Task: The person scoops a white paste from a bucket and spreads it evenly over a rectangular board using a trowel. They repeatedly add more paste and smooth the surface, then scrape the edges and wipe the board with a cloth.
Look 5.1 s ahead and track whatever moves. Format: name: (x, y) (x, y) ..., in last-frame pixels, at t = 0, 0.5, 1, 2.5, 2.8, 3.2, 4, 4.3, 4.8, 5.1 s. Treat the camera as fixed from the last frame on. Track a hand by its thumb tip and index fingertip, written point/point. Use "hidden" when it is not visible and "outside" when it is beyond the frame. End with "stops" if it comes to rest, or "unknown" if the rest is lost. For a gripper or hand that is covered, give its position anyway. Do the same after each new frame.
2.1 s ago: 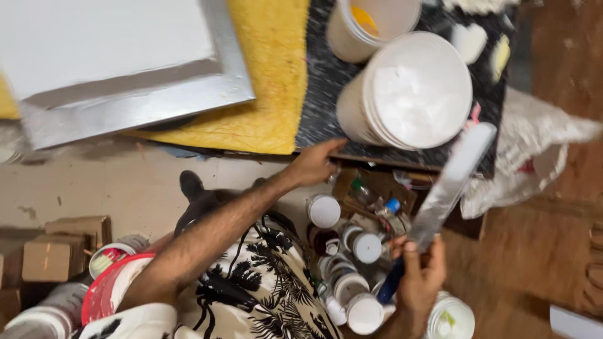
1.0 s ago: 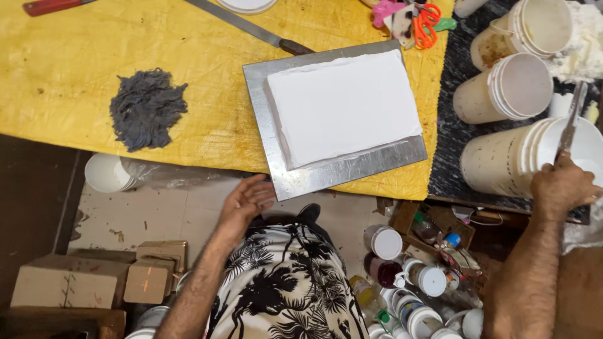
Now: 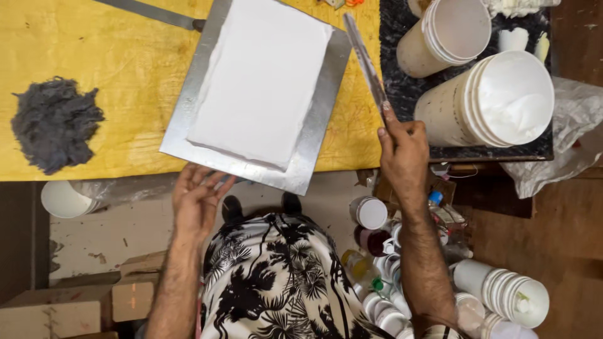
metal board with white frosted cake: (259, 87) (240, 89) (259, 94) (251, 97) (269, 106) (278, 100) (275, 100) (282, 103) (257, 107) (274, 109)
palette knife with blue handle: (370, 77) (337, 80) (288, 157) (372, 113) (349, 120) (264, 159) (336, 82) (270, 131) (343, 98) (284, 148)
left hand: (211, 187)/(202, 155) (182, 176)/(174, 139) (216, 180)/(201, 142) (175, 176)/(186, 149) (212, 196)/(216, 157) (223, 200)/(224, 159) (219, 200)/(214, 156) (224, 203)/(221, 157) (206, 205)/(201, 161) (234, 207)/(225, 165)
right hand: (380, 127)/(386, 103) (353, 126)/(352, 103) (331, 190)/(323, 175) (383, 164)/(385, 148) (365, 168)/(367, 152) (311, 196)/(300, 176) (356, 128)/(352, 108) (312, 176)/(300, 155) (363, 142)/(361, 126) (326, 189)/(315, 169)

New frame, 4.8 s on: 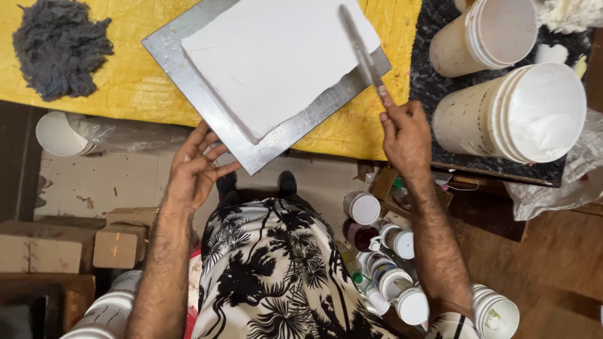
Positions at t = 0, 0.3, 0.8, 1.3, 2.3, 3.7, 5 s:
metal board with white frosted cake: (273, 64) (291, 69) (276, 69) (299, 65) (296, 60) (289, 65) (270, 57)
palette knife with blue handle: (367, 64) (297, 113) (385, 97) (356, 109) (385, 74) (300, 127) (526, 157)
left hand: (212, 164)/(210, 119) (240, 170)/(234, 126) (222, 162)/(231, 126) (263, 168)/(263, 118) (195, 133)/(239, 122) (253, 164)/(259, 124) (272, 161)/(268, 134)
right hand: (383, 115)/(383, 97) (337, 162)/(328, 139) (396, 157)/(401, 134) (376, 162)/(376, 148) (393, 127)/(397, 101) (341, 182)/(337, 161) (528, 174)/(507, 181)

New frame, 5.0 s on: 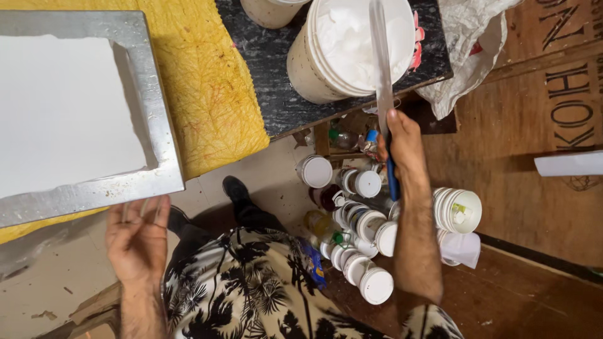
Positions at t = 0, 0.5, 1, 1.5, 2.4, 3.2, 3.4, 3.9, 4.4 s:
metal board with white frosted cake: (75, 113) (96, 110) (98, 85) (96, 83) (78, 95) (140, 63) (125, 69) (138, 71) (128, 75)
palette knife with blue handle: (384, 99) (371, 201) (132, 109) (102, 103) (387, 50) (169, 116) (149, 115) (292, 146) (397, 146)
left hand: (142, 215)/(128, 188) (31, 188)/(44, 166) (10, 132)/(21, 114) (11, 119)/(14, 96) (74, 186)/(140, 162) outside/(24, 100) outside/(20, 99) outside/(31, 112) (22, 188)/(105, 151)
right hand: (393, 112)/(381, 126) (372, 226)/(371, 215) (211, 169)/(179, 148) (183, 130)/(132, 124) (377, 105)/(389, 79) (251, 154)/(203, 141) (234, 138)/(182, 133) (292, 170)/(289, 160) (388, 191)/(398, 169)

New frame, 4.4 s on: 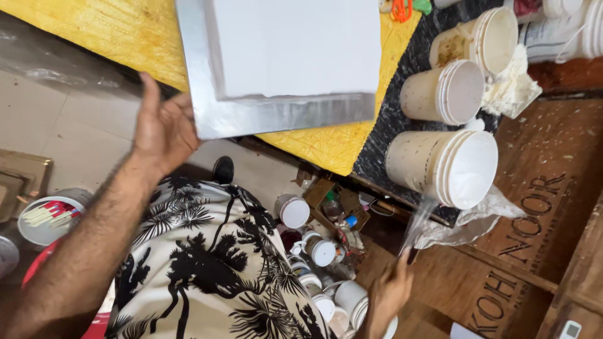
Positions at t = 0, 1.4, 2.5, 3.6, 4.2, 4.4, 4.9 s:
metal board with white frosted cake: (287, 57) (295, 76) (301, 61) (292, 54) (295, 41) stops
palette knife with blue handle: (415, 231) (303, 144) (323, 123) (416, 184) (430, 172) (419, 202) (456, 162)
left hand: (142, 77)/(214, 93) (132, 6)/(187, 8) (115, 2)/(188, 19) (168, 108)/(179, 92) (144, 114)/(158, 99) (136, 115)/(154, 101) (127, 102)/(159, 97)
right hand: (389, 263)/(406, 250) (319, 194)/(324, 174) (344, 189)/(334, 159) (411, 215)/(426, 202) (454, 183)/(442, 187) (442, 219)/(428, 224) (470, 194)/(479, 180)

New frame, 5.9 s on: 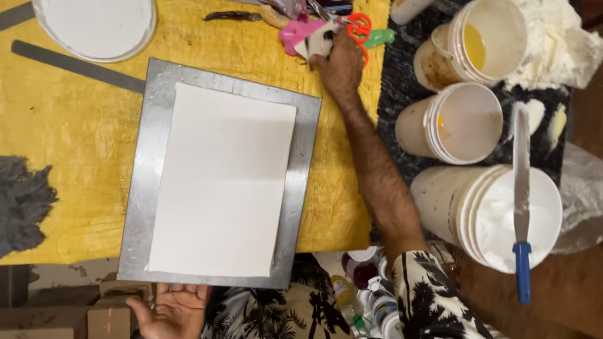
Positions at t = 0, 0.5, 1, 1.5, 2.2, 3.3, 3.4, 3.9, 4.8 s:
metal board with white frosted cake: (222, 177) (243, 183) (231, 202) (189, 200) (189, 200) (189, 200) (189, 200) (183, 155) (216, 222)
triangular plastic scraper: (313, 45) (337, 106) (345, 173) (378, 188) (155, 281) (321, 181) (297, 154) (246, 92) (251, 223)
dark-stained scraper card: (324, 40) (350, 99) (366, 117) (375, 82) hidden hidden hidden hidden hidden
dark grey cloth: (21, 205) (21, 205) (21, 205) (21, 205) (142, 261) (54, 155) (48, 166) stops
left hand: (125, 292)/(171, 254) (137, 310)/(183, 269) (129, 316)/(171, 274) outside (144, 266)/(135, 250) (36, 157)/(22, 167) (10, 177)/(16, 181) (80, 228)/(88, 211) (96, 243)/(117, 211)
right hand: (316, 56)/(339, 31) (354, 114)/(361, 107) (382, 156)/(383, 147) (364, 193)/(369, 187) (162, 282)/(166, 279) (317, 198)/(315, 196) (304, 177)/(304, 168) (248, 103)/(250, 93) (265, 247)/(268, 238)

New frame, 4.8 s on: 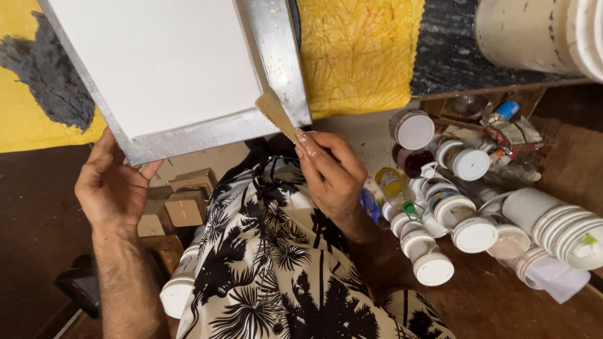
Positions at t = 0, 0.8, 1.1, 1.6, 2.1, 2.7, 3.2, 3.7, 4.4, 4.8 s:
metal board with white frosted cake: (170, 68) (176, 114) (222, 119) (242, 128) (93, 20) (156, 29) (160, 31) (210, 101) (245, 155) (260, 145)
triangular plastic scraper: (276, 113) (318, 28) (307, 116) outside (470, 39) outside (321, 59) (342, 13) (282, 167) (355, 131)
left hand: (106, 156)/(122, 120) (174, 183)/(165, 150) (183, 175)/(175, 138) (169, 182)/(162, 134) (80, 167)/(60, 129) (86, 141)/(74, 99) (132, 167)/(122, 129) (140, 174)/(135, 127) (162, 173)/(157, 127) (227, 213)/(237, 165)
right hand: (301, 146)/(303, 133) (325, 68)/(327, 58) (322, 154)/(326, 143) (594, 150)/outside (469, 84)/(468, 83) (303, 51)/(309, 34) (334, 99)/(339, 88) (338, 35)/(343, 27) (305, 193)/(307, 184) (368, 162)/(374, 154)

